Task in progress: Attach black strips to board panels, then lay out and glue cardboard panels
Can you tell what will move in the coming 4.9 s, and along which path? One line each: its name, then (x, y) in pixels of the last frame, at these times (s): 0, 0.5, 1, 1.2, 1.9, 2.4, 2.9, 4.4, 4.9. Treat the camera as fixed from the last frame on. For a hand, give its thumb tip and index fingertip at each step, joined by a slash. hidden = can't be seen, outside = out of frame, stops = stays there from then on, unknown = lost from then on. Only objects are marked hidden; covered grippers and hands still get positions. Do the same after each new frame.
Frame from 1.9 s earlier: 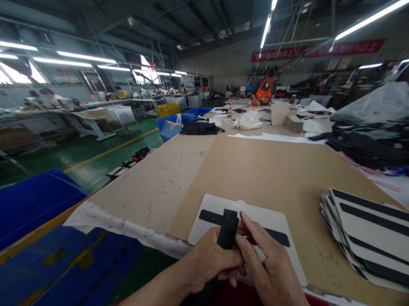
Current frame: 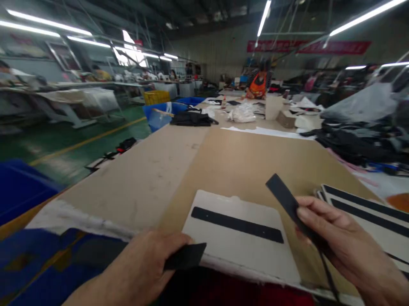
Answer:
beige and black board panel: (238, 235) (238, 235) (238, 235) (238, 235) (238, 235) (238, 235) (238, 235) (232, 223) (263, 227)
single black strip: (305, 225) (238, 204) (231, 204) (232, 204) (240, 207) (236, 204) (235, 204) (233, 204) hidden
bunch of black strips: (175, 228) (162, 223) (160, 224) (160, 223) (158, 221) (154, 221) (155, 221) hidden hidden
right hand: (295, 210)/(288, 205) (220, 197)/(216, 198) (215, 199)/(208, 198) (215, 199)/(209, 198) (270, 215)/(267, 213) (270, 209)/(270, 209) (271, 210)/(270, 209) (276, 222)/(276, 198) (302, 224)/(291, 185)

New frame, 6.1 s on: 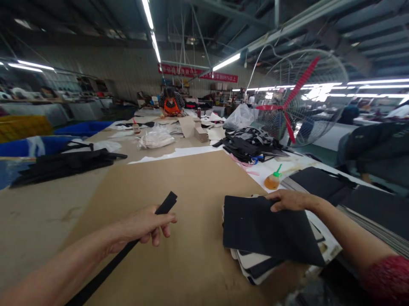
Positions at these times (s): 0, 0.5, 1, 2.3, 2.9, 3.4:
beige and black board panel: (268, 227) (258, 205) (270, 218) (272, 220) (278, 225) (277, 206)
bunch of black strips: (128, 247) (214, 158) hidden hidden hidden hidden
stack of black-striped panels: (265, 251) (265, 251) (265, 251) (272, 226) (272, 223) (272, 204)
left hand: (180, 215)/(173, 222) (223, 159)/(216, 170) (243, 153)/(240, 138) (251, 207)/(243, 218) (259, 218)/(243, 215) (252, 198)/(238, 194)
right hand: (273, 210)/(267, 207) (282, 216)/(269, 203) (332, 225)/(319, 220) unknown

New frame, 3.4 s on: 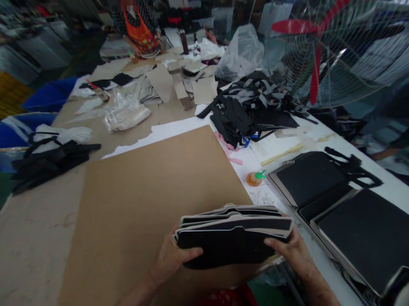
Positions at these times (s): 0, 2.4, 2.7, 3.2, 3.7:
beige and black board panel: (230, 248) (349, 197) (327, 178) (316, 182) (312, 181)
stack of black-striped panels: (232, 234) (340, 193) (323, 177) (311, 180) (308, 179)
left hand: (201, 249)/(197, 225) (329, 198)/(301, 181) (316, 185)/(293, 175) (312, 189)/(290, 187) (222, 168)/(217, 165)
right hand: (266, 236)/(272, 217) (391, 172)/(376, 156) (347, 156)/(339, 148) (329, 162)/(323, 154) (329, 141)/(327, 136)

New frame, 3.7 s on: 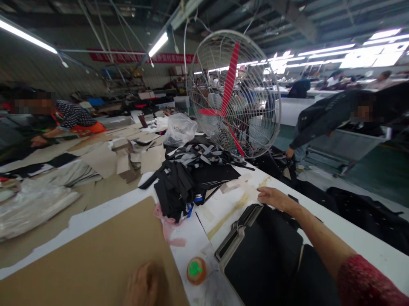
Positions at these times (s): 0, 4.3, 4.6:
right hand: (258, 199)/(256, 191) outside outside

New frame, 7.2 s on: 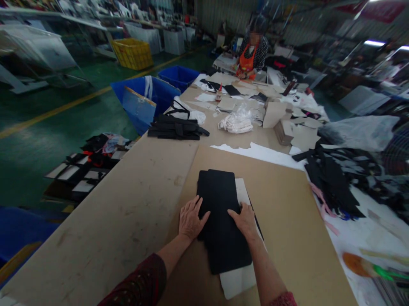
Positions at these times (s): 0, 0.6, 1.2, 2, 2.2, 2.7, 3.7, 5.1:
stack of black-backed cardboard panels: (216, 217) (216, 217) (215, 222) (191, 210) (175, 213) (167, 232) (177, 210) (177, 210)
beige cardboard panel: hidden hidden hidden (231, 240) (231, 240) (231, 240) (233, 245) (291, 168)
left hand: (207, 211)/(202, 198) (207, 210)/(204, 197) (205, 209)/(204, 196) (196, 210)/(193, 203) (174, 208)/(173, 207) (163, 209)/(152, 197) (214, 244)/(216, 224) unknown
right hand: (230, 210)/(239, 204) (231, 209)/(237, 205) (228, 212)/(235, 204) (178, 229)/(177, 222) (161, 246)/(166, 224) (243, 236)/(244, 228) (239, 240)/(239, 236) (310, 186)/(309, 181)

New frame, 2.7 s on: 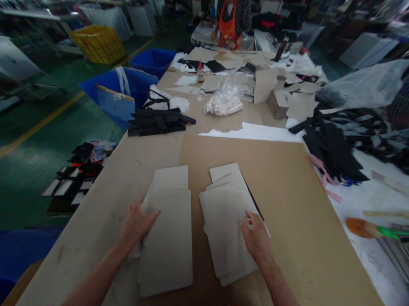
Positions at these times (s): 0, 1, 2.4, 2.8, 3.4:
stack of black-backed cardboard panels: (165, 231) (173, 212) stops
beige cardboard panel: (222, 234) (228, 236) (286, 143) stops
left hand: (155, 210)/(143, 200) (213, 234)/(212, 215) unknown
right hand: (241, 222)/(241, 213) (237, 227)/(237, 223) (309, 158)/(308, 153) (322, 168)/(313, 159) (321, 171)/(319, 166)

